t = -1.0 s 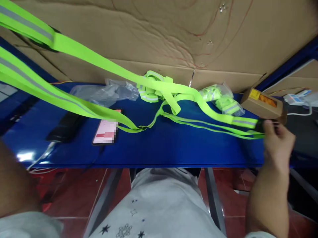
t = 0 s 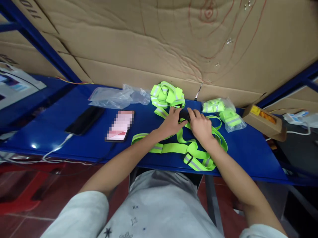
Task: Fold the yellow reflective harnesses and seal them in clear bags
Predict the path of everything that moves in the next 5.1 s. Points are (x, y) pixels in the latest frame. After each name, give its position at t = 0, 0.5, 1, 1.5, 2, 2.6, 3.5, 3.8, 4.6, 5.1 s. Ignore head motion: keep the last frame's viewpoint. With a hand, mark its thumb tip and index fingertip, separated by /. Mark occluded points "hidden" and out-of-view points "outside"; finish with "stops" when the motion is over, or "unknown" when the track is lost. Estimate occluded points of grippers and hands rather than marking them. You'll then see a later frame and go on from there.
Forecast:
yellow reflective harness: (185, 144) (187, 146) (184, 143) (184, 144) (188, 140) (194, 139) (191, 135) (187, 135) (190, 126) (182, 130)
left hand: (185, 122)/(182, 109) (189, 125)/(186, 111) (184, 122)/(183, 107) (185, 120)/(186, 106) (191, 122)/(192, 103) (199, 131)/(198, 124) (200, 123)/(197, 116) (197, 127)/(197, 117) (194, 141)/(198, 128) (195, 109)/(187, 112)
right hand: (191, 117)/(188, 108) (195, 118)/(193, 106) (192, 121)/(191, 104) (189, 121)/(189, 103) (194, 127)/(188, 118) (205, 115)/(200, 117) (204, 110)/(192, 109) (193, 119)/(192, 100) (195, 87)/(207, 100) (181, 100)/(181, 91)

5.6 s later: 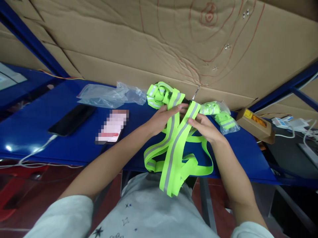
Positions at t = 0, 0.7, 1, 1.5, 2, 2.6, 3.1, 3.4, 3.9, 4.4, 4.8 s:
yellow reflective harness: (178, 138) (176, 144) (174, 151) (178, 152) (174, 152) (184, 141) (178, 149) (182, 143) (189, 141) (183, 141) (185, 138)
left hand: (184, 106)/(189, 107) (190, 126)/(191, 119) (188, 137)/(190, 130) (191, 148)/(196, 144) (188, 144)/(192, 139) (192, 148)/(197, 146) (185, 149)/(192, 145) (190, 140)/(195, 136) (194, 159)/(199, 160) (185, 144)/(194, 144) (186, 146)/(194, 144)
right hand: (187, 119)/(179, 113) (187, 122)/(191, 101) (180, 125)/(181, 119) (188, 118)/(192, 122) (186, 122)/(180, 117) (196, 113)/(196, 125) (180, 132)/(177, 121) (181, 125)/(184, 115) (192, 117)/(186, 122) (176, 130)/(178, 122) (184, 123)/(188, 116)

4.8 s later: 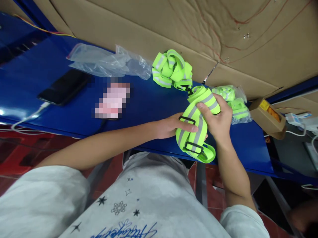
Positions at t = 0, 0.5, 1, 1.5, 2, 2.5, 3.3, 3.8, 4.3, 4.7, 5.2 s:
yellow reflective harness: (196, 122) (201, 118) (192, 121) (185, 126) (198, 116) (196, 119) (190, 108) (194, 105) (195, 106) (211, 107) (210, 112)
clear plastic bag: (93, 61) (93, 61) (93, 61) (93, 61) (93, 61) (93, 61) (93, 61) (93, 61) (103, 64) (166, 102) (175, 122)
left hand: (199, 131)/(205, 130) (198, 142)/(200, 137) (191, 141)/(193, 137) (194, 133)/(196, 130) (193, 140)/(193, 135) (195, 137)/(202, 97) (197, 108)/(184, 98) (103, 37)/(92, 48) (91, 57)/(95, 54) (175, 98)/(170, 101) (186, 125)/(194, 114)
right hand: (198, 104)/(202, 97) (209, 101)/(211, 96) (200, 107)/(203, 99) (182, 117)/(183, 106) (201, 107)/(203, 102) (200, 103)/(186, 111) (194, 111)/(185, 103) (196, 103)/(191, 101) (195, 103)/(192, 101) (222, 108)/(206, 103) (213, 110)/(205, 109)

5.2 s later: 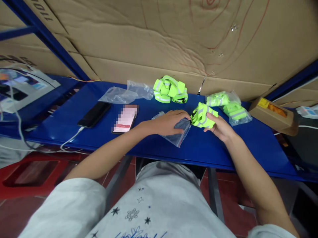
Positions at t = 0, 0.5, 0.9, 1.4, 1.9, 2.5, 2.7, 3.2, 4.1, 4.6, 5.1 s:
yellow reflective harness: (204, 116) (208, 114) (196, 133) (191, 138) (191, 138) (192, 138) (192, 137) (194, 138) (200, 124) (198, 127) (196, 132)
clear plastic bag: (175, 130) (177, 126) (171, 126) (170, 129) (169, 127) (174, 124) (174, 124) (172, 131) (173, 124) (170, 126) (172, 131)
left hand: (184, 131)/(190, 120) (176, 148)/(191, 119) (166, 116)/(164, 111) (154, 123)/(154, 120) (156, 121)/(155, 114) (149, 103)/(155, 99) (166, 121)/(168, 113) (170, 145)/(166, 119) (190, 136)/(195, 111) (189, 136)/(192, 110) (191, 142)/(197, 115)
right hand: (205, 114)/(200, 115) (211, 110)/(206, 111) (198, 133)/(191, 128) (189, 136)/(184, 135) (190, 136)/(185, 135) (190, 136)/(185, 137) (189, 136)/(184, 136) (194, 135)/(188, 136) (199, 122)/(196, 120) (197, 125)/(196, 117) (194, 128)/(191, 123)

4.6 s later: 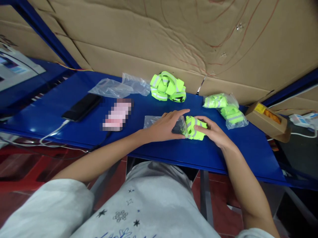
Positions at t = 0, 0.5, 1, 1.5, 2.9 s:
yellow reflective harness: (195, 128) (192, 134) (194, 131) (192, 130) (185, 118)
clear plastic bag: (165, 126) (167, 132) (168, 130) (169, 127) (163, 114)
left hand: (185, 138)/(189, 111) (186, 144)/(194, 116) (189, 144)/(195, 117) (187, 143)/(195, 113) (185, 124)/(199, 100)
right hand: (193, 126)/(193, 118) (191, 129)/(188, 124) (194, 121)/(195, 118) (190, 124)/(192, 119) (182, 114)/(190, 108)

